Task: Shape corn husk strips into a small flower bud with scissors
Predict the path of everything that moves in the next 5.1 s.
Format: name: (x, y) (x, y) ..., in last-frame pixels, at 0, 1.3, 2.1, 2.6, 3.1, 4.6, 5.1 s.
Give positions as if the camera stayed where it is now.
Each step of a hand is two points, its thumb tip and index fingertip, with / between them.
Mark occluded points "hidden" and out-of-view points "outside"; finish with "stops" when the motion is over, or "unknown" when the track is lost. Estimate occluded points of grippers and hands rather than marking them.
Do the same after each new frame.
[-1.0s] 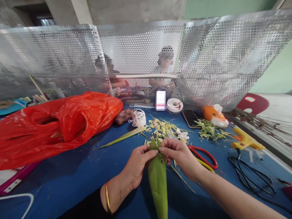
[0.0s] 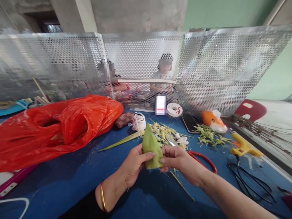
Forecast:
left hand: (157, 153)/(157, 148) (161, 158)/(161, 157) (160, 161)/(159, 154) (161, 160)/(159, 154) (162, 163)/(161, 157) (163, 163)/(165, 161) (164, 167)/(165, 161)
right hand: (158, 160)/(159, 160) (157, 159)/(159, 165) (156, 156)/(163, 164) (156, 156)/(162, 163) (158, 160)/(162, 166) (159, 155)/(156, 163) (161, 149)/(160, 157)

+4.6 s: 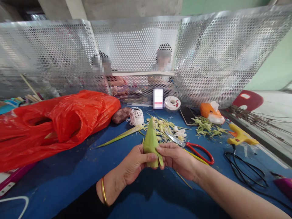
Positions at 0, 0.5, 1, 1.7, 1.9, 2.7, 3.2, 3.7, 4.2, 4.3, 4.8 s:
wide green corn husk: (151, 144) (153, 145) (149, 151) (150, 153) (150, 159) (144, 155) (143, 154) (144, 155) (149, 155) (149, 154) (155, 145)
thin corn husk strip: hidden (163, 160) (158, 165) (163, 168) (165, 174) (193, 162) (184, 143) (176, 129) (196, 141) stops
left hand: (160, 157)/(162, 155) (161, 161)/(163, 154) (154, 148)/(155, 147) (156, 153)/(157, 148) (154, 149)/(156, 147) (150, 144)/(148, 143) (148, 141)/(146, 141) (148, 141)/(147, 142) (151, 142)/(150, 143) (150, 142)/(149, 143) (166, 166)/(168, 164)
right hand: (156, 149)/(154, 157) (158, 143)/(157, 151) (155, 150)/(154, 157) (158, 145)/(158, 155) (154, 151)/(157, 157) (175, 136)/(183, 147) (179, 135)/(184, 144) (177, 133)/(178, 140) (160, 164)/(158, 166) (153, 174)/(155, 178) (166, 155)/(168, 164)

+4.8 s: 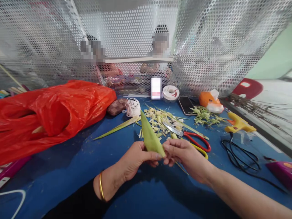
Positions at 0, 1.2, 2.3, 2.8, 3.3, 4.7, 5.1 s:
wide green corn husk: (151, 136) (152, 136) (152, 146) (154, 151) (154, 153) (155, 169) (152, 167)
thin corn husk strip: hidden hidden (168, 165) (169, 167) (179, 164) (174, 182) (184, 175)
left hand: (163, 156)/(164, 154) (163, 160)/(166, 158) (163, 155)/(165, 157) (165, 163)/(166, 158) (163, 157)/(164, 156) (164, 156)/(166, 154) (162, 152)/(161, 149)
right hand: (162, 146)/(164, 154) (164, 157)/(166, 161) (159, 153)/(164, 161) (161, 149)/(163, 160) (164, 149)/(170, 162) (161, 150)/(165, 160) (168, 148)/(176, 161)

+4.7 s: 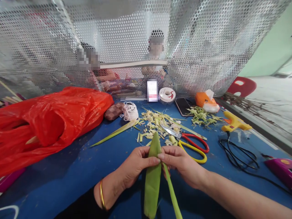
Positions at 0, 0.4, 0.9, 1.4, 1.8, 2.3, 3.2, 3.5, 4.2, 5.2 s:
wide green corn husk: (153, 175) (150, 173) (151, 171) (152, 164) (151, 151) (149, 143) (150, 140) (150, 142) stops
thin corn husk strip: (172, 189) (181, 181) (191, 125) (194, 133) stops
left hand: (162, 161)/(165, 158) (159, 156)/(159, 154) (158, 152)/(156, 153) (154, 145)/(152, 147) (159, 153)/(157, 151) (160, 156)/(159, 154) (162, 165)/(163, 164) (162, 165)/(163, 163) (164, 168)/(164, 163) (161, 167)/(164, 164)
right hand: (158, 155)/(163, 165) (165, 153)/(174, 166) (188, 122)/(189, 126) (165, 155)/(167, 159) (155, 159)/(163, 164) (158, 157)/(161, 165) (156, 161)/(164, 167) (157, 161)/(165, 168) (156, 158)/(163, 167) (158, 154)/(162, 166)

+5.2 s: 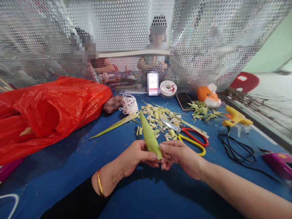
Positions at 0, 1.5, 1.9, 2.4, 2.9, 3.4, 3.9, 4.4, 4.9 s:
wide green corn husk: (150, 137) (150, 135) (153, 140) (153, 141) (153, 142) (153, 146) (154, 145) (154, 153) (154, 154)
tapered green corn husk strip: hidden hidden hidden hidden hidden (164, 167) (163, 167) (165, 174) (165, 174)
left hand: (160, 160)/(163, 156) (164, 158)/(163, 158) (165, 162)/(166, 164) (165, 165)/(169, 163) (165, 160)/(166, 155) (166, 164)/(167, 160) (164, 167)/(166, 160) (164, 164)/(166, 160) (165, 166)/(167, 162)
right hand: (158, 147)/(161, 159) (159, 144)/(163, 158) (157, 151)/(163, 161) (157, 147)/(165, 156) (156, 150)/(161, 158) (157, 154)/(160, 163) (159, 149)/(161, 161) (157, 155)/(161, 164) (157, 149)/(162, 160)

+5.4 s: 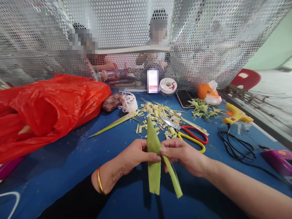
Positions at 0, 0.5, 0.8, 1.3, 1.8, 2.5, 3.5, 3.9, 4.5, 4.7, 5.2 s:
wide green corn husk: (154, 156) (155, 167) (154, 169) (152, 173) (150, 176) (156, 170) (151, 137) (151, 134) stops
tapered green corn husk strip: (172, 173) (175, 184) (163, 178) (179, 183) (183, 184) (196, 131) (186, 129) stops
left hand: (164, 161)/(165, 158) (163, 154)/(164, 151) (164, 160)/(166, 157) (163, 154)/(164, 153) (162, 152)/(161, 153) (159, 144)/(157, 147) (162, 154)/(162, 148) (165, 157)/(162, 150) stops
right hand: (159, 147)/(163, 159) (158, 149)/(164, 158) (159, 145)/(163, 157) (159, 147)/(165, 157) (165, 147)/(174, 160) (189, 111)/(194, 120) (157, 150)/(162, 154) (155, 155)/(162, 156) stops

